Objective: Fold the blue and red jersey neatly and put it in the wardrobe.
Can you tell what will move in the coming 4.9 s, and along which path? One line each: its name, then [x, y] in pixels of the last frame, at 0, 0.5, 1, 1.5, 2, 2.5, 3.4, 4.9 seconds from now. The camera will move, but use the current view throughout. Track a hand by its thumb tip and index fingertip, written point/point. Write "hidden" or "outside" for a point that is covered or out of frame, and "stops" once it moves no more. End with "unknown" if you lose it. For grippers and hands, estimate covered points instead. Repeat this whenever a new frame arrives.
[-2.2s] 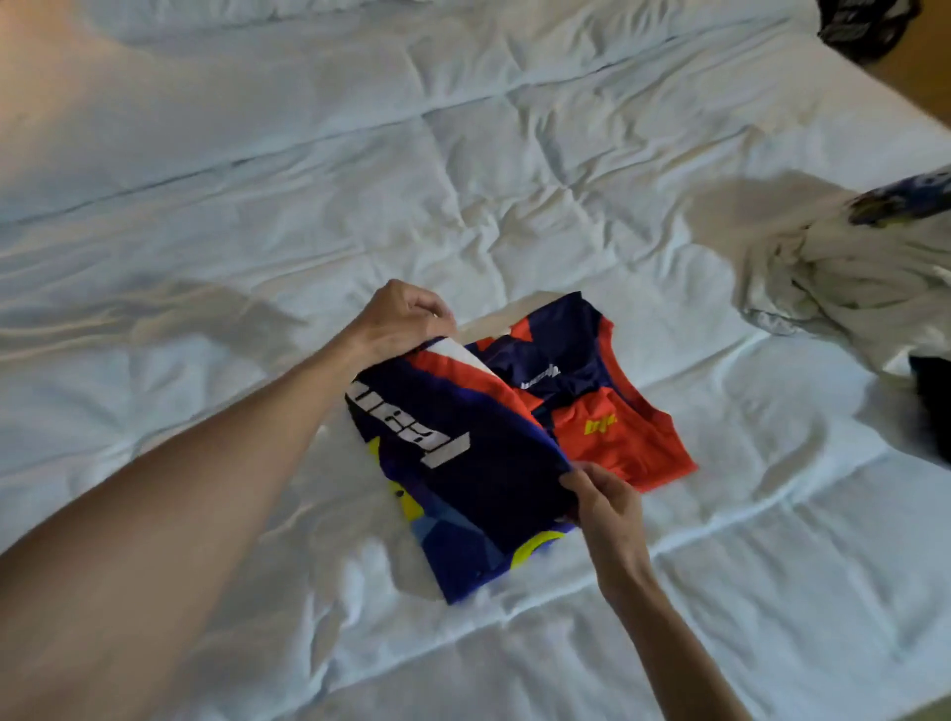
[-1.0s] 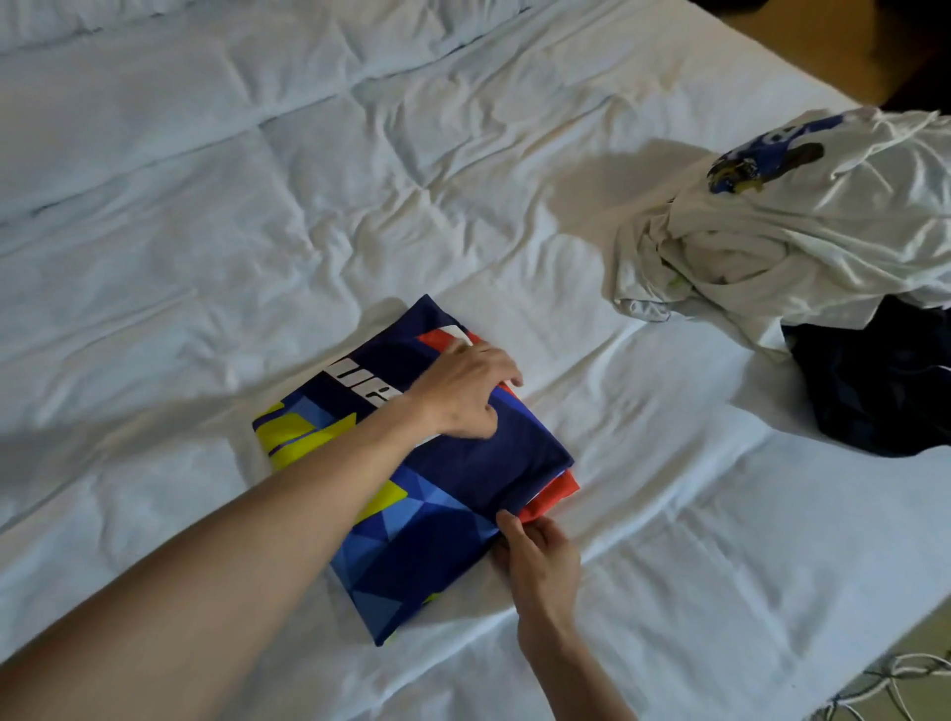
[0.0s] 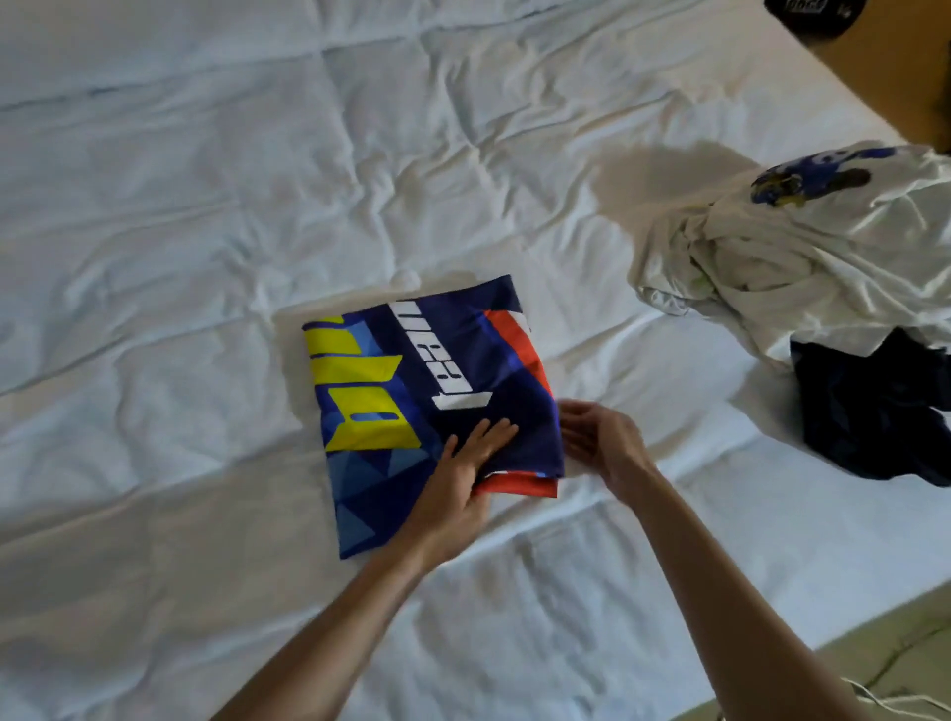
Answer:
blue and red jersey: [428, 401] [411, 435] [289, 507] [310, 483] [289, 487] [301, 495] [293, 485] hidden
left hand: [487, 480]/[517, 427] [416, 498]/[449, 504] [125, 444]/[157, 444] [183, 465]/[189, 463] [168, 582]/[169, 623] [288, 510]/[261, 468] [163, 452]/[165, 451] unknown
right hand: [578, 428]/[558, 413] [531, 385]/[503, 371] [361, 324]/[363, 353] [405, 391]/[405, 405] [437, 481]/[445, 522] [319, 526]/[319, 466] [372, 396]/[377, 402] unknown

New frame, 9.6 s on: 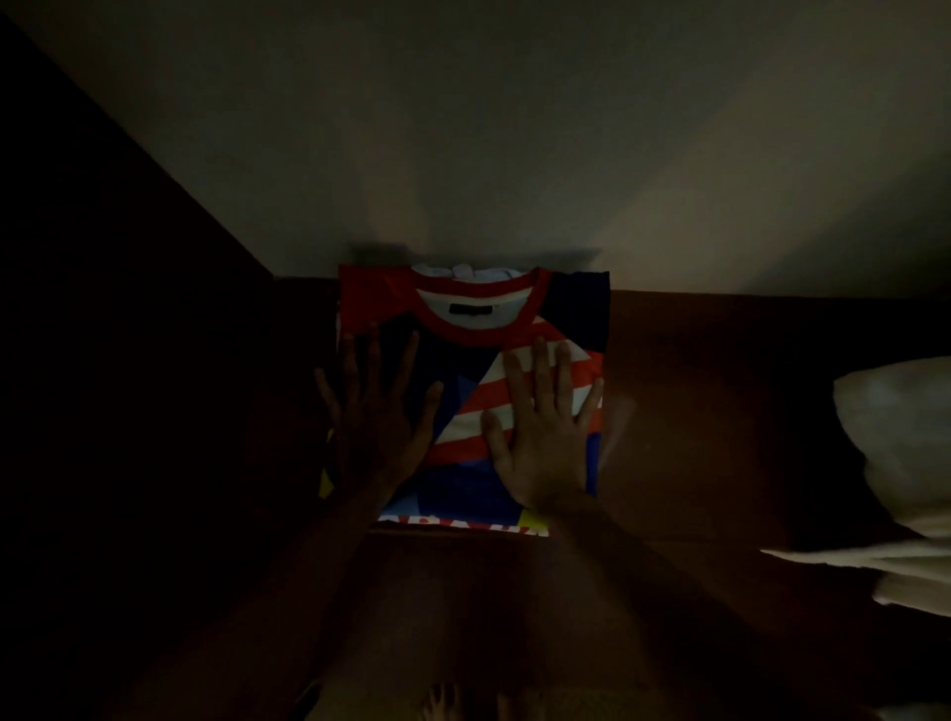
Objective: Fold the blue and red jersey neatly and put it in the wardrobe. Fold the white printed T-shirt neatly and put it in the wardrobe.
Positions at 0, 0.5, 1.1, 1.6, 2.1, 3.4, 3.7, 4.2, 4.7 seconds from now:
blue and red jersey: [468, 401] [493, 449] hidden hidden hidden hidden hidden hidden hidden
left hand: [435, 389]/[407, 338] [543, 59]/outside unknown
right hand: [489, 411]/[514, 353] [853, 95]/outside unknown

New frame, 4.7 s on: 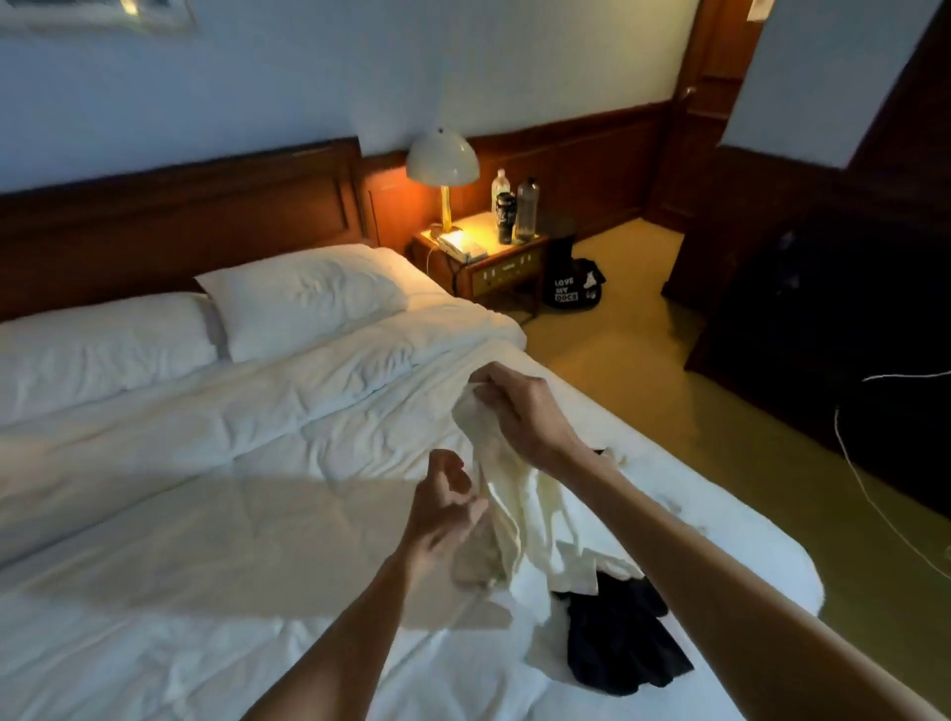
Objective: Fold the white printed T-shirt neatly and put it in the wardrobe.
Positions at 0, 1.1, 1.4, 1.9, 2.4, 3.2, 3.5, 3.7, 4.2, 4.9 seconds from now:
white printed T-shirt: [528, 513] outside outside outside outside outside outside outside hidden outside

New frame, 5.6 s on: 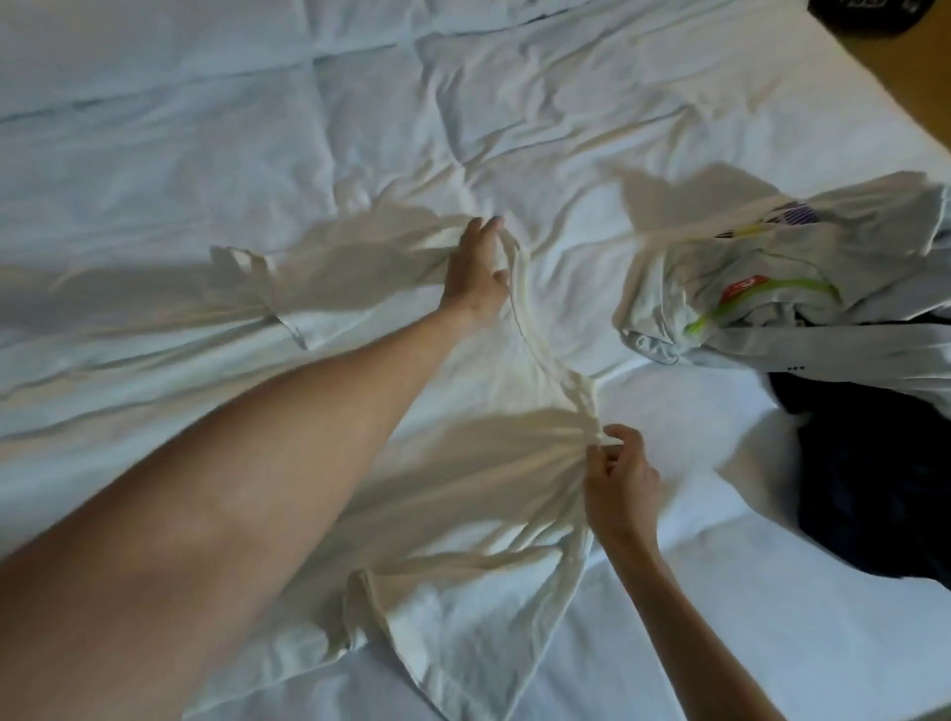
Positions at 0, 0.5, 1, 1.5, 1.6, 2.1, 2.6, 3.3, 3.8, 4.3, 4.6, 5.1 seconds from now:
white printed T-shirt: [349, 461] [228, 485] [219, 500] [257, 485] [247, 478] [174, 506] [192, 510] [240, 441] [274, 458] [277, 454] [269, 447] [254, 447]
left hand: [496, 275]/[496, 235] [420, 668]/[406, 601] outside/[399, 690] outside/[12, 690] outside outside outside outside [235, 327]/[242, 307] [258, 310]/[257, 301] [261, 307]/[258, 297] [178, 324]/[177, 307]
right hand: [597, 447]/[603, 432] [497, 614]/[533, 597] [516, 676]/[570, 597] [176, 711]/[141, 661] [170, 702]/[133, 657] outside/[100, 709] outside/[74, 704] [165, 311]/[172, 297] [322, 330]/[322, 241] [386, 178]/[396, 163] [348, 307]/[348, 296] [208, 365]/[206, 347]

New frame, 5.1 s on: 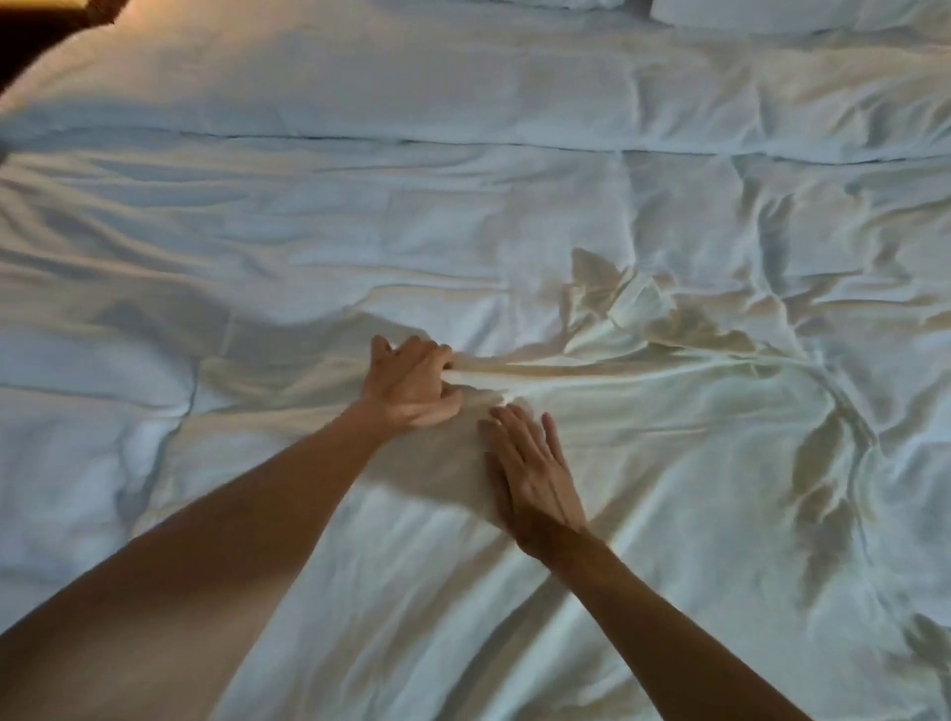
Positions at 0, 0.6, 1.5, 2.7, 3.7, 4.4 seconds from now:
white printed T-shirt: [498, 550] [498, 523] [533, 583] [471, 618] [504, 605] [513, 646]
left hand: [458, 388]/[452, 365] [284, 361]/[290, 351] [377, 560]/[358, 499] outside outside outside
right hand: [494, 452]/[483, 423] [443, 374]/[448, 356] [479, 569]/[497, 508] outside outside outside

